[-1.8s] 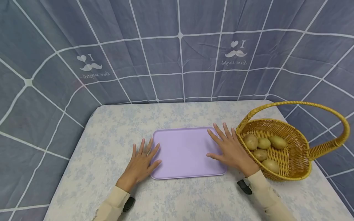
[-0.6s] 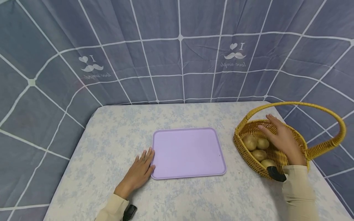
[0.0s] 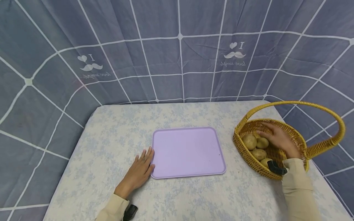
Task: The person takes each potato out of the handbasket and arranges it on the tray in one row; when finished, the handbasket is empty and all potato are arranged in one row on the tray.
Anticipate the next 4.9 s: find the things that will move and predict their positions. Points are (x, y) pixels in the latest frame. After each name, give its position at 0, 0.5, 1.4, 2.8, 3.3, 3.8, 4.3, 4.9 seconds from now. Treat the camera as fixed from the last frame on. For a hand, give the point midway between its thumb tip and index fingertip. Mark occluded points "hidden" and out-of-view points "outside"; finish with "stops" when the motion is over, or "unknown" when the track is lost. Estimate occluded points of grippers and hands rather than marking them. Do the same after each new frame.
small yellow potato: (262, 143) (262, 143) (262, 142) (249, 121) (196, 123) (170, 136) (164, 148) (162, 153)
right hand: (259, 127) (254, 132) (258, 138) (249, 119) (195, 121) (167, 135) (160, 147) (157, 152)

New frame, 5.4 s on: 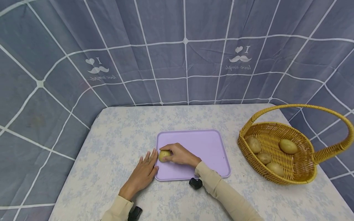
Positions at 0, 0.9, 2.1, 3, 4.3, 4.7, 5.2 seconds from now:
large tan potato: (253, 145) (253, 145) (253, 145) (253, 145) (254, 145) (256, 145) (261, 134)
right hand: (159, 155) (174, 144) (270, 126) (261, 125) (251, 141) (253, 140) (261, 131)

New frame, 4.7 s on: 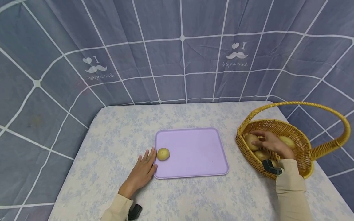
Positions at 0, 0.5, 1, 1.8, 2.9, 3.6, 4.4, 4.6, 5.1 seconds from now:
large tan potato: (253, 142) (258, 131) (257, 127) (208, 127) (178, 151) stops
right hand: (251, 137) (258, 128) (260, 125) (210, 125) (176, 147) (174, 147) (184, 138) (197, 131) (231, 123)

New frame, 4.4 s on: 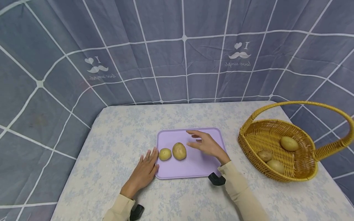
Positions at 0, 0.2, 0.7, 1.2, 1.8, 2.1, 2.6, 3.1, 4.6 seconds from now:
oval yellow potato: (289, 144) (289, 144) (289, 144) (289, 144) (289, 144) (289, 144) (288, 144) (284, 142) (284, 135)
right hand: (186, 138) (200, 131) (234, 124) (259, 124) (288, 116) (289, 122) (288, 132) (284, 137) (285, 132)

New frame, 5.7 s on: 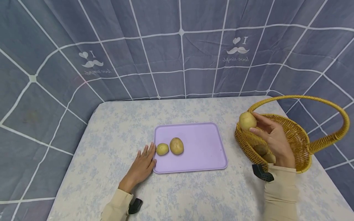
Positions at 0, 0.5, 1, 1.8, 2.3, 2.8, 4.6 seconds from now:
oval yellow potato: (248, 121) (214, 127) (196, 138) (191, 144) stops
right hand: (250, 122) (215, 126) (195, 137) (189, 144) (187, 144) (188, 143) (260, 128)

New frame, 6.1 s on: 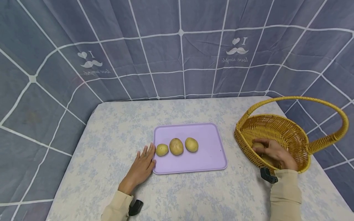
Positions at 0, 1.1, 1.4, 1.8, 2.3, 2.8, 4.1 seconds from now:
small brown potato: (259, 148) (255, 129) (244, 126) (220, 131) (204, 139) (203, 145) (203, 144)
right hand: (252, 145) (254, 128) (242, 126) (218, 129) (201, 136) (199, 143) (214, 135)

